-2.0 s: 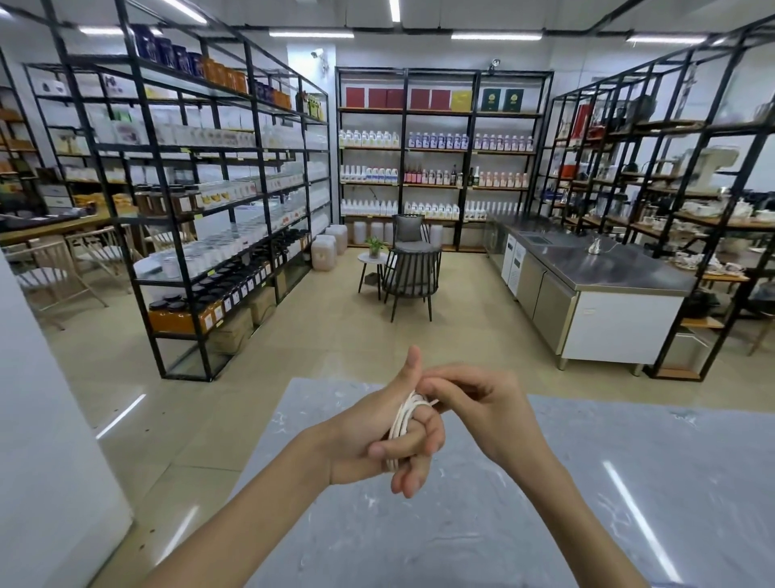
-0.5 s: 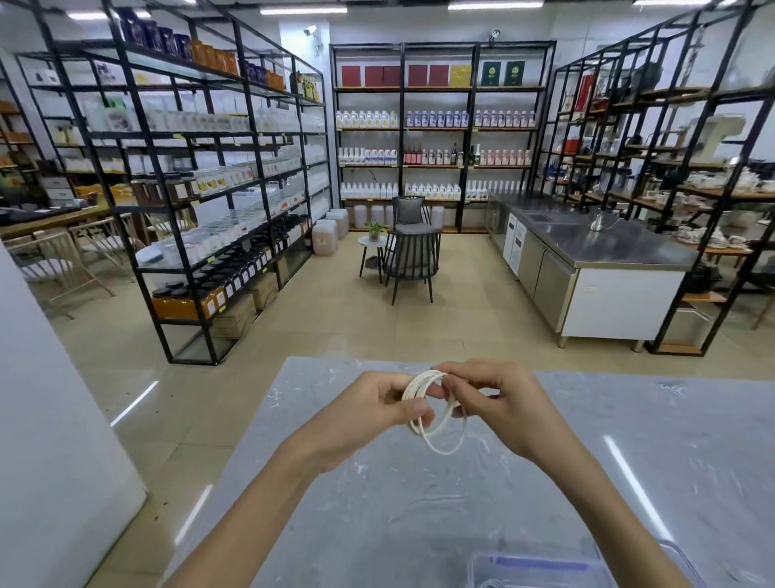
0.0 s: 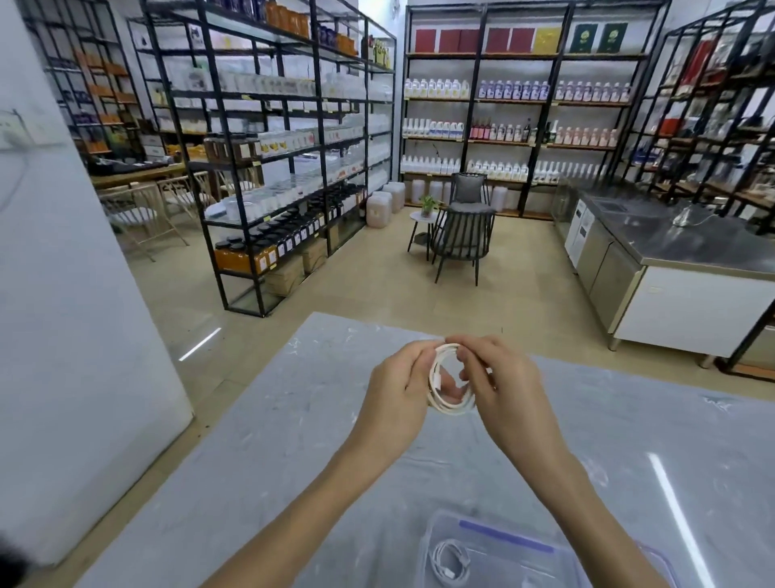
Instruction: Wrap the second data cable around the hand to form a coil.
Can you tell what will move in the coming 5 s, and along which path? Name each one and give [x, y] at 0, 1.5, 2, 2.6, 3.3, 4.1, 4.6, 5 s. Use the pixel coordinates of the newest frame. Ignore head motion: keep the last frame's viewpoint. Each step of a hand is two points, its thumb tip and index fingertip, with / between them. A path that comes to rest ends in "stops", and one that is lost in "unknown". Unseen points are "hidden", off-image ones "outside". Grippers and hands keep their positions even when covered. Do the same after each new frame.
cream-white data cable: [451, 379] [542, 455] [517, 423] [483, 426] [492, 417] [471, 413] [494, 438] [468, 444]
left hand: [425, 345]/[449, 343] [488, 403]/[496, 415] [481, 394]/[484, 405] [488, 406]/[487, 413] [468, 421]/[471, 432] [464, 401]/[474, 421] [471, 400]/[477, 438] [444, 404]/[450, 438]
right hand: [465, 353]/[444, 343] [540, 427]/[521, 412] [525, 405]/[511, 374] [500, 394]/[477, 384] [506, 382]/[491, 373] [497, 387]/[488, 369] [510, 402]/[510, 394] [461, 439]/[441, 424]

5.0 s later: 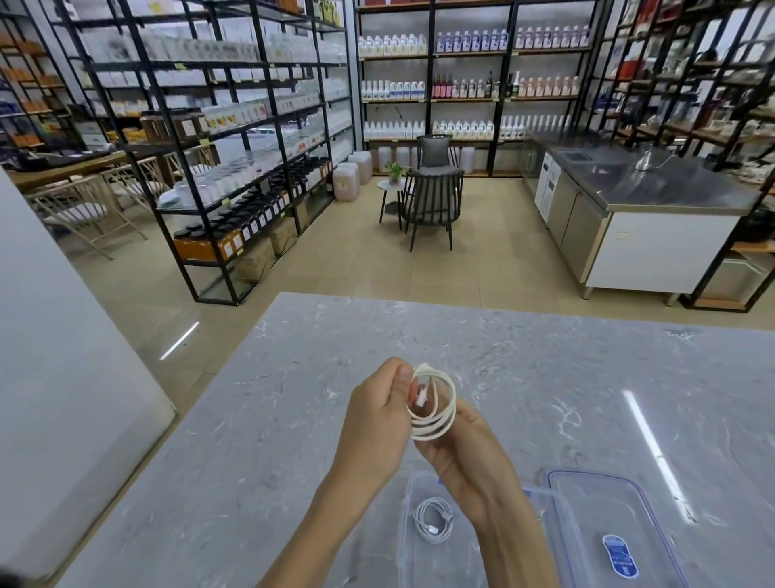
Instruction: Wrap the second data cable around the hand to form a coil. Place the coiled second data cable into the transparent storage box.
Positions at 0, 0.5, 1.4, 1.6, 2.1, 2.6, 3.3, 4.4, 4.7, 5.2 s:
cream-white data cable: [430, 404] [419, 408] [451, 429] [455, 433] [436, 408] [463, 434] [431, 474] [479, 535] [479, 534] [472, 527]
left hand: [403, 366]/[409, 401] [401, 380]/[418, 378] [443, 445]/[447, 403] [449, 444]/[457, 404] [422, 404]/[451, 362] [458, 462]/[479, 419] [423, 474]/[436, 442] [408, 516]/[411, 474] stops
right hand: [421, 399]/[402, 387] [444, 408]/[421, 372] [475, 383]/[459, 389] [482, 375]/[463, 381] [458, 380]/[434, 367] [498, 372]/[467, 385] [458, 468]/[438, 453] [500, 528]/[502, 525] [500, 530]/[491, 538] [477, 551]/[490, 536]

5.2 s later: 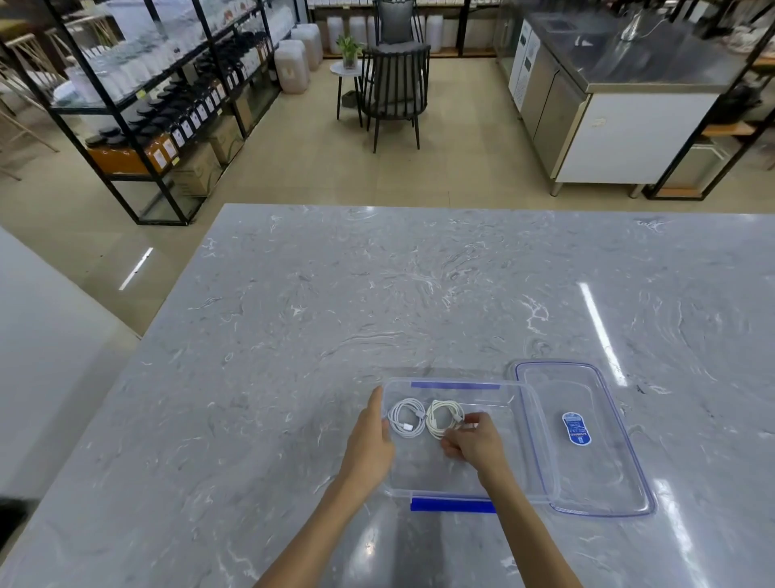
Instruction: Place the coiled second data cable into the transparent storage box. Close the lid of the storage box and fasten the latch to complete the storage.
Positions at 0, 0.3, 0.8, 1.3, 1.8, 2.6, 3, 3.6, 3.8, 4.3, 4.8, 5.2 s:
clear box lid with blue label: [578, 433] [578, 433] [578, 433] [591, 434] [588, 431] [458, 420] [464, 434] stops
left hand: [385, 419]/[382, 381] [384, 420]/[381, 382] [400, 399]/[384, 364] [524, 354]/[517, 353] [537, 367]/[527, 362] [377, 438]/[371, 431] [387, 443]/[381, 434] [388, 443]/[374, 413] [388, 447]/[375, 413] [392, 454]/[378, 411] [386, 455]/[377, 411] [386, 448]/[379, 408]
right hand: [449, 440]/[461, 425] [445, 435]/[462, 421] [494, 427]/[488, 412] [644, 513]/[657, 513] [606, 517]/[609, 520] [537, 425]/[540, 402] [547, 444]/[553, 417] [545, 444]/[554, 421] stops

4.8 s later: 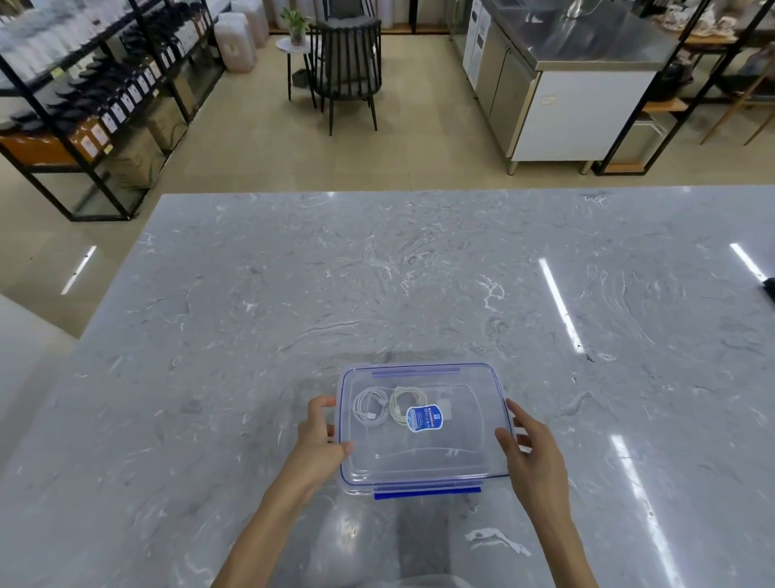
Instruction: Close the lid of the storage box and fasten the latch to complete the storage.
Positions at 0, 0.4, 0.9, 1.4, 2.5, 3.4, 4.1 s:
left hand: [348, 447]/[337, 403] [348, 439]/[339, 400] [357, 430]/[370, 357] [412, 377]/[405, 348] [403, 510]/[399, 460] [392, 479]/[397, 450] [356, 456]/[330, 420]
right hand: [499, 426]/[509, 401] [500, 424]/[507, 399] [421, 406]/[460, 366] [403, 414]/[445, 370] [462, 500]/[464, 452] [466, 474]/[462, 447] [515, 452]/[523, 424]

